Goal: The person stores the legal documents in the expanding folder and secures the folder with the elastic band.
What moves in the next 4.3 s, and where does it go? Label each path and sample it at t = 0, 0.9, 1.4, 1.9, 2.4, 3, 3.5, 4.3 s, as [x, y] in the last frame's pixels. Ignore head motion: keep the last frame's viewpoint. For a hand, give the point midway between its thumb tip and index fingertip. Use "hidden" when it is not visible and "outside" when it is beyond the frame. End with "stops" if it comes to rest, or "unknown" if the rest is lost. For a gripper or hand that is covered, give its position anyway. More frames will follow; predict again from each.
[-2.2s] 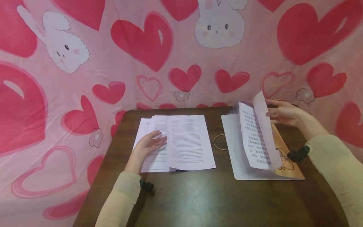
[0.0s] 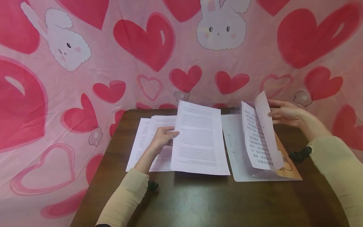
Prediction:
printed white document: [199, 137] [212, 139] [220, 139] [222, 135] [228, 136] [227, 135] [234, 137] [238, 138]
left hand: [177, 131] [190, 131] [198, 130] [201, 127] [206, 128] [206, 128] [214, 131] [219, 132]

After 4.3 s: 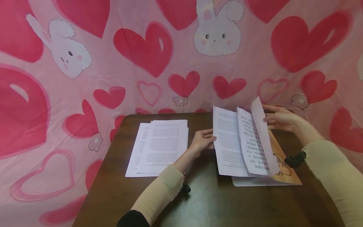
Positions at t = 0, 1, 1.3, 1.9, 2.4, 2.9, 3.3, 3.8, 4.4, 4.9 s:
printed white document: [236, 141] [239, 142] [240, 142] [242, 142] [243, 143] [242, 144] [241, 143] [238, 144] stops
left hand: [217, 135] [231, 135] [233, 136] [238, 135] [242, 137] [242, 139] [239, 141] [233, 142] [226, 142] [214, 142]

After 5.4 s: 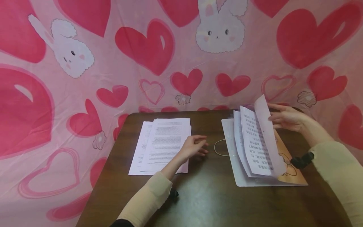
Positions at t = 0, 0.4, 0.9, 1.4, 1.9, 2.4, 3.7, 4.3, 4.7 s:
left hand: [207, 140] [197, 140] [179, 136] [165, 135] [157, 135] [152, 138] [154, 144] [153, 141] [153, 135]

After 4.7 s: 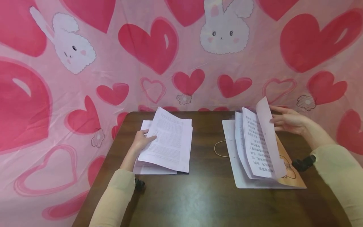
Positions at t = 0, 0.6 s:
printed white document: [169, 141] [182, 139]
left hand: [153, 135] [166, 134]

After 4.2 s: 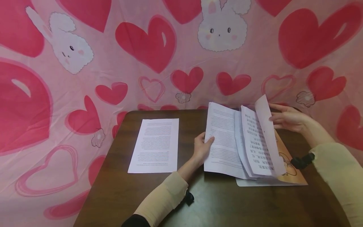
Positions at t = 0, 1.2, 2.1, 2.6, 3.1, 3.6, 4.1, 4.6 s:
printed white document: [228, 141] [232, 141] [232, 142] [232, 144] [234, 145] [236, 145] [240, 144] [242, 144]
left hand: [214, 136] [220, 136] [220, 138] [220, 141] [226, 142] [231, 143] [239, 144] [242, 145]

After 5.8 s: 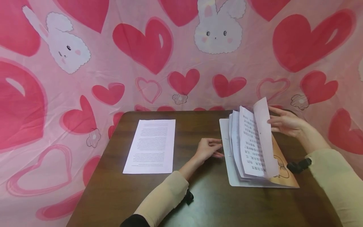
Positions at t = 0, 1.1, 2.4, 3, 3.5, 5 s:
printed white document: [151, 145] [151, 145] [152, 146] [153, 146] [156, 145] [182, 144]
left hand: [223, 144] [161, 139] [136, 148] [135, 144] [135, 140] [161, 138]

